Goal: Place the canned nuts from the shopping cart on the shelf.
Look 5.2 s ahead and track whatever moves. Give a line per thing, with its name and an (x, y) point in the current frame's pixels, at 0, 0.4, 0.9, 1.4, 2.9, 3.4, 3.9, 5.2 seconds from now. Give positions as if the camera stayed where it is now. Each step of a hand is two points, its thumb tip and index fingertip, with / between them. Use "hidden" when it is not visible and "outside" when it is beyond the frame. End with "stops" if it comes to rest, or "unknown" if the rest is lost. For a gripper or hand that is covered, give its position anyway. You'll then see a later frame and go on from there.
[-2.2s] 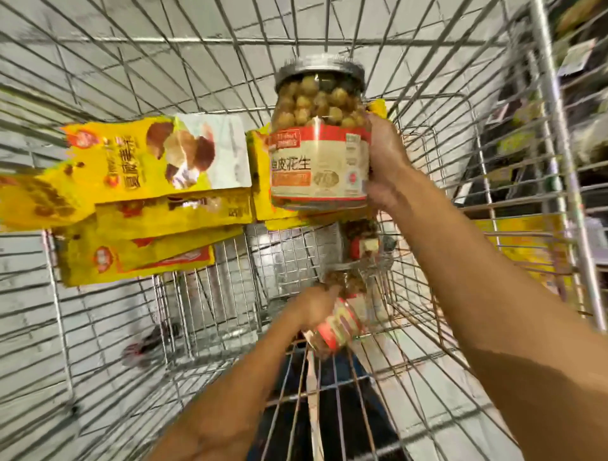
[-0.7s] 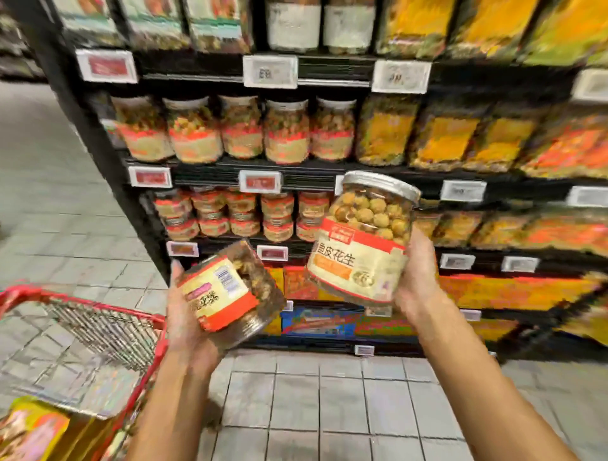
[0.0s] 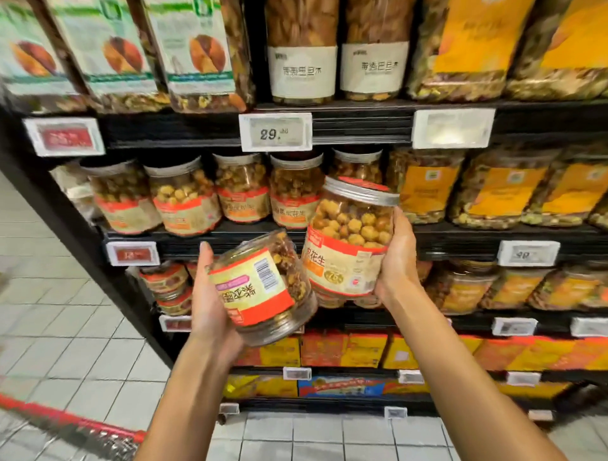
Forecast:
large jar of coated peanuts: (350, 238) (345, 215) (303, 209) (296, 199) (296, 187) stops
small red-label cashew jar: (263, 288) (272, 265) (244, 259) (232, 253) (260, 359) (272, 322) (293, 298) (283, 288)
left hand: (209, 240)/(267, 248) (226, 230)/(275, 233) (198, 236)/(244, 232) (192, 227)/(225, 221) (270, 344)/(236, 310) (268, 309)/(268, 298) (262, 284)/(281, 273) (241, 298)/(264, 301)
right hand: (390, 206)/(360, 204) (383, 184)/(363, 193) (335, 191)/(316, 192) (319, 184)/(314, 191) (294, 322)/(262, 338) (301, 345)/(291, 328) (311, 320)/(302, 307) (326, 291)/(304, 291)

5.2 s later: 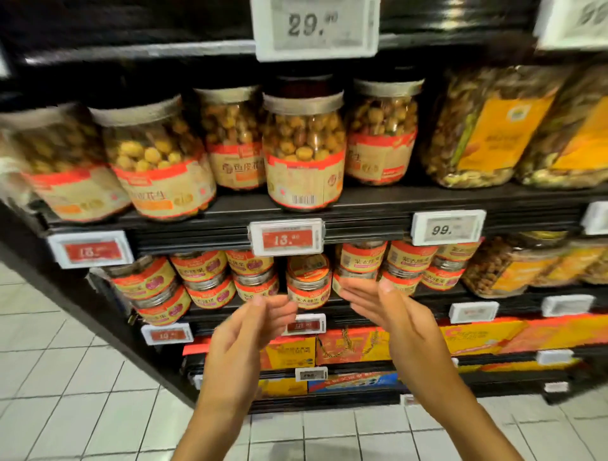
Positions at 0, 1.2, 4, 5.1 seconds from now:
large jar of coated peanuts: (304, 150) (279, 169) hidden hidden
left hand: (259, 303)/(290, 304) (228, 171)/(230, 160) outside outside
right hand: (386, 284)/(348, 285) (317, 159)/(305, 159) outside outside

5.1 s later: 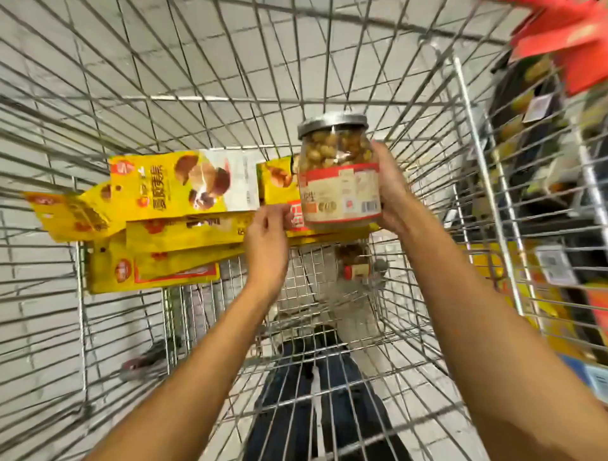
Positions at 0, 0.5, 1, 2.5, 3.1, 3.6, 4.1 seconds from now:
large jar of coated peanuts: (338, 171) (329, 171) (321, 171) hidden hidden hidden hidden
small red-label cashew jar: (353, 263) (341, 280) (328, 296) hidden hidden hidden hidden

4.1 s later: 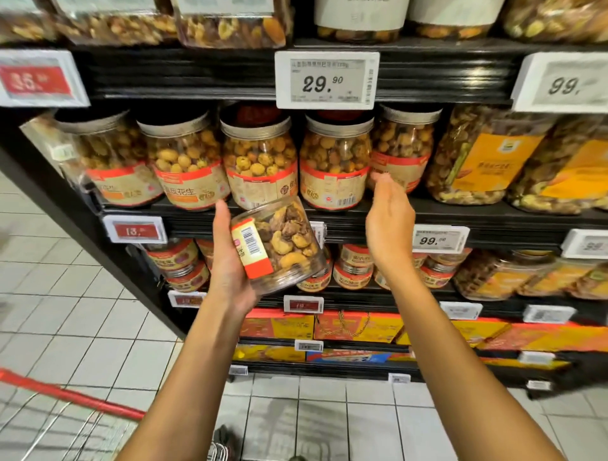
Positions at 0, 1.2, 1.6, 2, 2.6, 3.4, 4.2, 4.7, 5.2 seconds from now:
small red-label cashew jar: (276, 245) (333, 343) (315, 305) (307, 270) (313, 248) (317, 240) stops
left hand: (231, 199)/(289, 204) (280, 320)/(324, 313) (262, 306)/(288, 293) (277, 291)/(283, 266) (289, 277)/(292, 257) (302, 286)/(301, 266) (246, 276)/(247, 259) (248, 279)/(253, 264) (193, 295)/(190, 277)
right hand: (383, 184)/(367, 178) (351, 364)/(354, 331) (340, 304)/(335, 289) (329, 282)/(330, 260) (327, 269)/(332, 248) (327, 285)/(331, 262) (278, 271)/(285, 250) (281, 287)/(287, 261) (235, 298)/(229, 275)

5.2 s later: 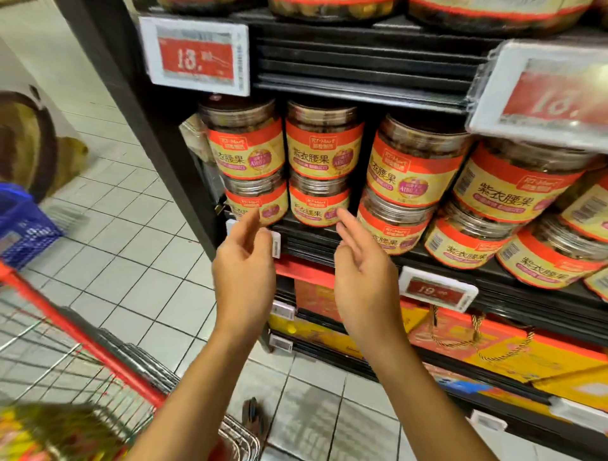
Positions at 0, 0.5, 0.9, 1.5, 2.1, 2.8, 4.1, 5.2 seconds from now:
small red-label cashew jar: (324, 140) (324, 140) (324, 140) (316, 147) (312, 151) stops
small red-label cashew jar: (318, 201) (318, 201) (318, 201) (315, 210) (306, 209) stops
small red-label cashew jar: (414, 163) (414, 163) (414, 163) (414, 163) (414, 163) (389, 149) (385, 162) (385, 162)
small red-label cashew jar: (390, 223) (390, 223) (390, 223) (390, 223) (390, 223) (371, 210) (361, 212) (361, 212)
small red-label cashew jar: (589, 204) (589, 204) (589, 204) (589, 204) (589, 204) (589, 204) outside (604, 197)
small red-label cashew jar: (549, 255) (549, 255) (549, 255) (549, 255) (549, 255) (549, 255) (554, 260) (524, 248)
left hand: (265, 227)/(264, 199) (241, 224)/(234, 185) (272, 221)/(270, 180) (295, 228)/(285, 176) (336, 255)/(344, 212) (366, 249)/(356, 200) (556, 278)/(542, 223) outside
right hand: (332, 247)/(326, 209) (267, 227)/(272, 190) (338, 237)/(351, 197) (329, 226)/(348, 192) (414, 274)/(430, 230) (405, 249)/(407, 209) (593, 297)/outside outside

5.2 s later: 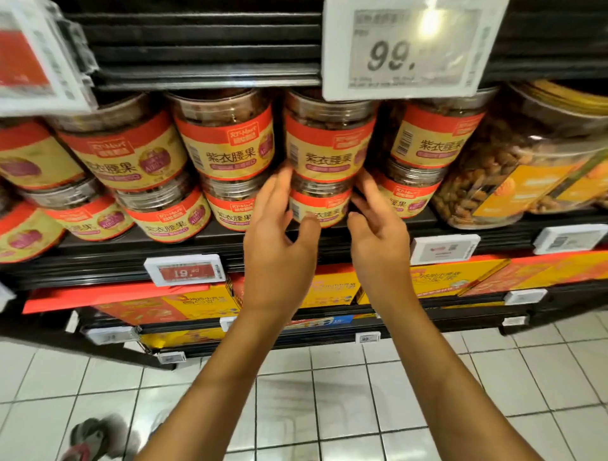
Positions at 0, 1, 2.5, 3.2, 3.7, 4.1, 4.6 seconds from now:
small red-label cashew jar: (329, 136) (310, 154) (310, 154) (310, 154) (310, 154) (310, 154) hidden
small red-label cashew jar: (439, 131) (415, 134) hidden hidden hidden hidden hidden
small red-label cashew jar: (407, 190) (385, 197) hidden hidden hidden hidden hidden
left hand: (308, 211)/(288, 165) (389, 229)/(364, 176) outside outside outside outside outside
right hand: (348, 213)/(353, 172) (426, 209)/(428, 168) outside outside outside outside outside

